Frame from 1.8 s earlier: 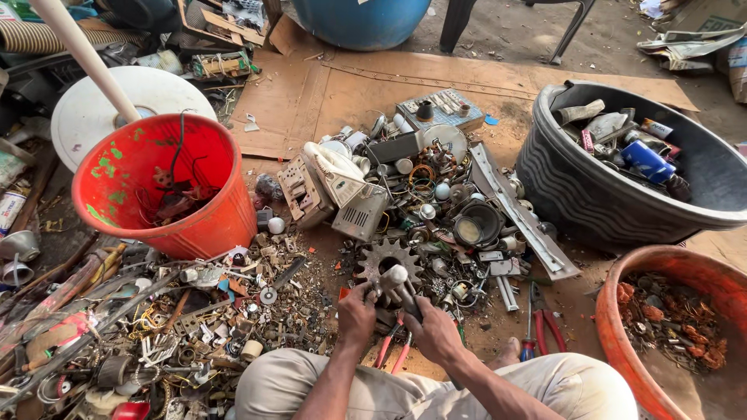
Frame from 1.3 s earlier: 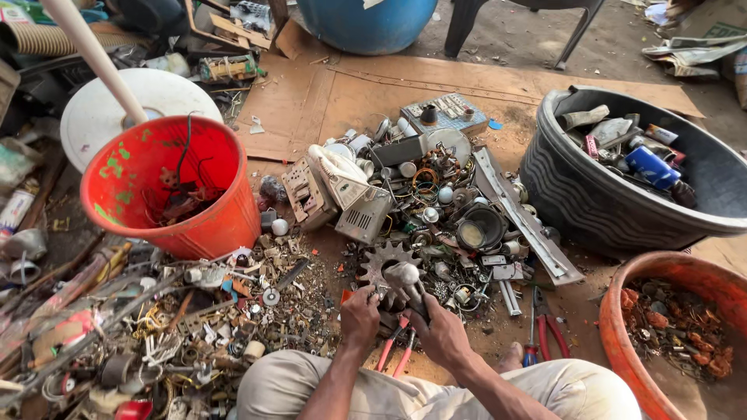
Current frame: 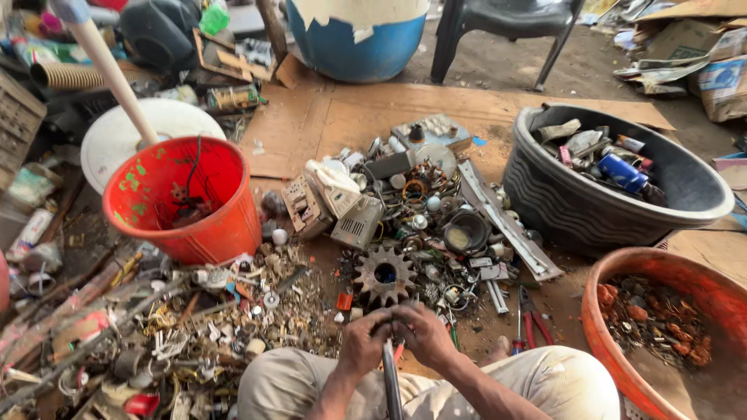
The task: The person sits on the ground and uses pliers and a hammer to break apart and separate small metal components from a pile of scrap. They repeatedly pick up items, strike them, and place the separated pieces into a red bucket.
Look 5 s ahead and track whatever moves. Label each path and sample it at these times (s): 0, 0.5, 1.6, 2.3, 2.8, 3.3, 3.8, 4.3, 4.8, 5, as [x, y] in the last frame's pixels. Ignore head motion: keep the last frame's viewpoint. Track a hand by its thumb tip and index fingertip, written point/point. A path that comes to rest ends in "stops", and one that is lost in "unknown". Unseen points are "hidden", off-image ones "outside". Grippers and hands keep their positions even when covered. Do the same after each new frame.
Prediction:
steel hammer: [389, 359] [390, 320] [388, 335] [388, 335] [392, 330] [401, 288] [396, 280] [404, 273] [400, 284] [395, 284]
small silver metal component: [390, 317] [385, 326] [392, 315] [372, 289] [377, 289] [375, 294] stops
left hand: [388, 324]/[388, 312] [381, 327]/[379, 325] [389, 324]/[383, 314] [367, 296]/[364, 286] stops
right hand: [397, 323]/[398, 309] [389, 340]/[389, 334] [408, 316]/[404, 315] [466, 321]/[466, 317] [392, 365]/[396, 364] [403, 323]/[412, 313] [401, 311]/[409, 294] [405, 303]/[412, 301] [401, 313]/[410, 307] [401, 311]/[407, 309]

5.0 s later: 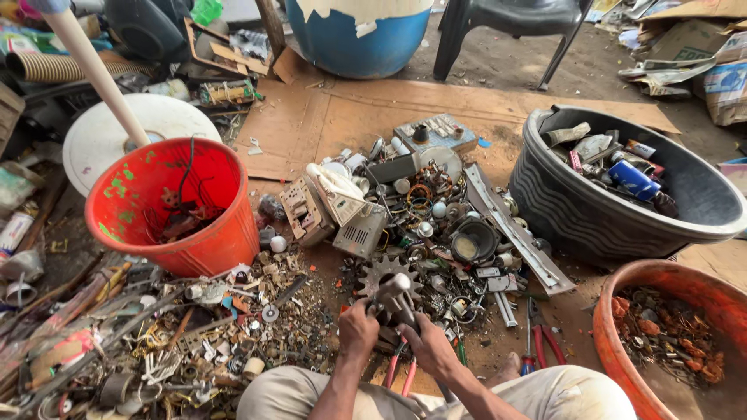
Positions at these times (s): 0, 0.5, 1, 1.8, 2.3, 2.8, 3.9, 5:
steel hammer: [398, 297] [405, 298] [415, 292] [424, 347] stops
small silver metal component: [372, 306] [372, 310] [367, 306] [335, 308] [348, 299] [347, 305] hidden [197, 303]
left hand: [371, 305]/[368, 299] [368, 308]/[366, 300] [369, 307]/[367, 300] [329, 316]/[329, 310] [341, 305]/[339, 303] [340, 308]/[337, 305] [242, 364]/[238, 360] [178, 313]/[175, 307]
right hand: [404, 326]/[410, 323] [408, 324]/[413, 326] [415, 320]/[415, 324] [399, 296]/[400, 295] [385, 285]/[388, 291] [451, 291]/[455, 293] [482, 371]/[477, 356] [479, 372]/[470, 351]

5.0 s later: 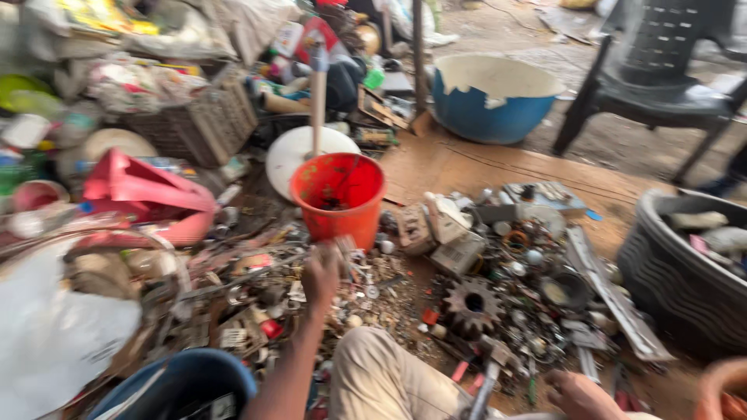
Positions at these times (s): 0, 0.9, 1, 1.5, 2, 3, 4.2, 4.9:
small round brass-and-metal fitting: hidden hidden hidden [509, 273] [525, 281] [467, 347] [477, 349] [474, 348]
thin copper-colored ring: hidden hidden hidden hidden [507, 281] [498, 293] stops
left hand: [333, 248]/[329, 245] [428, 309]/[421, 305] [428, 308]/[422, 305] [430, 306]/[425, 306] [429, 305]/[425, 304] [462, 347]/[470, 342] [470, 353]/[471, 343] [473, 354]/[471, 342]
right hand: [544, 392]/[539, 374] [525, 351]/[524, 342] [519, 319]/[520, 316] [513, 281]/[510, 275] [530, 295]/[528, 293] [479, 358]/[478, 344] [489, 349]/[481, 342] [481, 354]/[475, 342]

